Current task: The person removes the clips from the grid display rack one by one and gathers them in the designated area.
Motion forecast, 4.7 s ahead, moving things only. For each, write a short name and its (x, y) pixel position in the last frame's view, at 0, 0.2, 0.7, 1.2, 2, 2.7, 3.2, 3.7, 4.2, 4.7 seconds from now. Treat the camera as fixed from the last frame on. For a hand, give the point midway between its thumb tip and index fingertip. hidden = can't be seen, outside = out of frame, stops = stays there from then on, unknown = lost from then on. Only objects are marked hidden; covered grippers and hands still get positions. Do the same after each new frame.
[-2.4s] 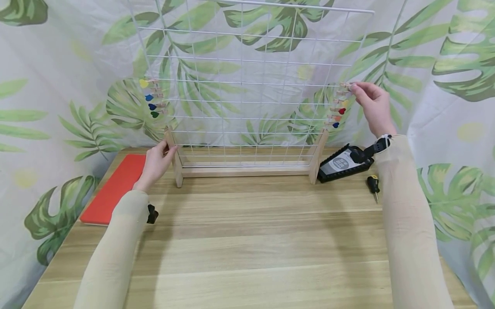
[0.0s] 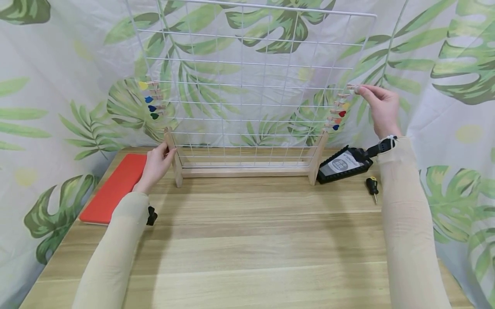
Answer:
wooden clip with white heart: (353, 87) (360, 89) (363, 101) (352, 127) (313, 169) (287, 191) stops
right hand: (347, 89) (354, 91) (357, 103) (346, 128) (308, 171) (282, 190) (280, 192) (280, 192) (284, 189) (311, 158)

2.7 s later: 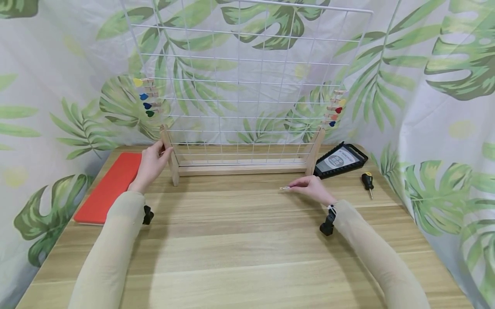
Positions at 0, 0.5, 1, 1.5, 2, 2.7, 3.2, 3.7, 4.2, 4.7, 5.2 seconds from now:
wooden clip with white heart: (340, 93) (340, 93) (340, 93) (340, 93) (340, 93) (340, 93) (342, 93) (341, 93) (341, 92) (349, 92) (355, 109)
right hand: (279, 187) (277, 189) (278, 189) (282, 186) (308, 154) (344, 99) (337, 94) (335, 93) (336, 93) (344, 94) (349, 111)

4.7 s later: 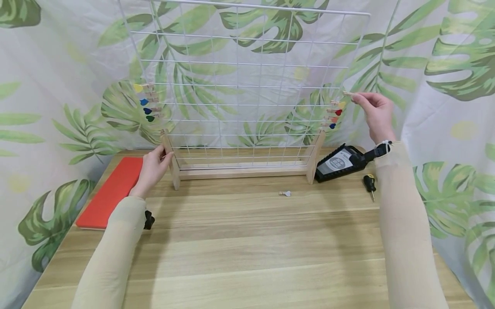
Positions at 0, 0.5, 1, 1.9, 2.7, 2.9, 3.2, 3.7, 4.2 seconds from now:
wooden clip with white heart: (348, 94) (354, 111) (342, 139) (306, 186) (298, 193) stops
right hand: (343, 96) (348, 113) (335, 141) (300, 187) (293, 192) (293, 192) (298, 188) (322, 150) (336, 109)

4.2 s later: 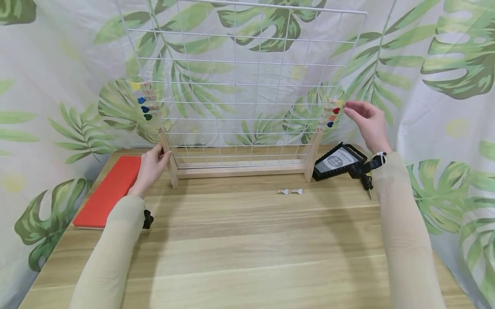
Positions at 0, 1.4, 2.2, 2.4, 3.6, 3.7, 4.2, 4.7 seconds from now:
wooden clip with yellow heart: (336, 103) (339, 99) (341, 131) (333, 147) (309, 189) stops
right hand: (334, 108) (333, 101) (334, 132) (327, 147) (302, 188) (302, 188) (304, 188) (315, 162)

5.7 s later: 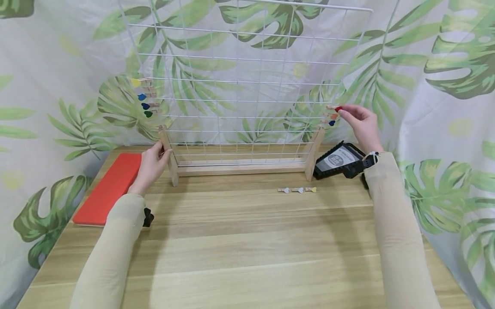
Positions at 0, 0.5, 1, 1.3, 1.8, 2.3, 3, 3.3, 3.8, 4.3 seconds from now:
wooden clip with red heart: (335, 108) (334, 107) (334, 107) (335, 107) (348, 115) (330, 150) (295, 193) (288, 200) stops
right hand: (328, 110) (326, 109) (326, 108) (328, 107) (340, 117) (325, 150) (290, 192) (282, 199) stops

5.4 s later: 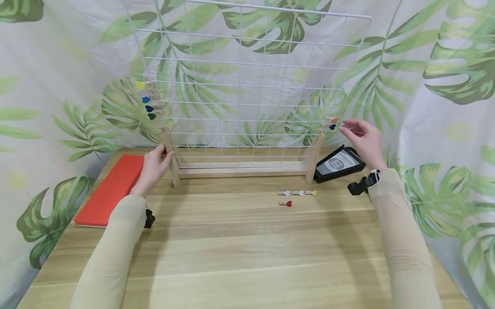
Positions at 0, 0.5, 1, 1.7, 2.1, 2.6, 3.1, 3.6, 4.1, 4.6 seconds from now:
wooden clip with peach heart: (332, 120) (331, 119) (331, 119) (334, 119) (337, 126) (336, 149) (321, 172) (304, 196) (300, 203) (301, 203)
right hand: (331, 126) (326, 120) (324, 119) (329, 119) (333, 129) (330, 150) (317, 173) (300, 196) (293, 202) (293, 201)

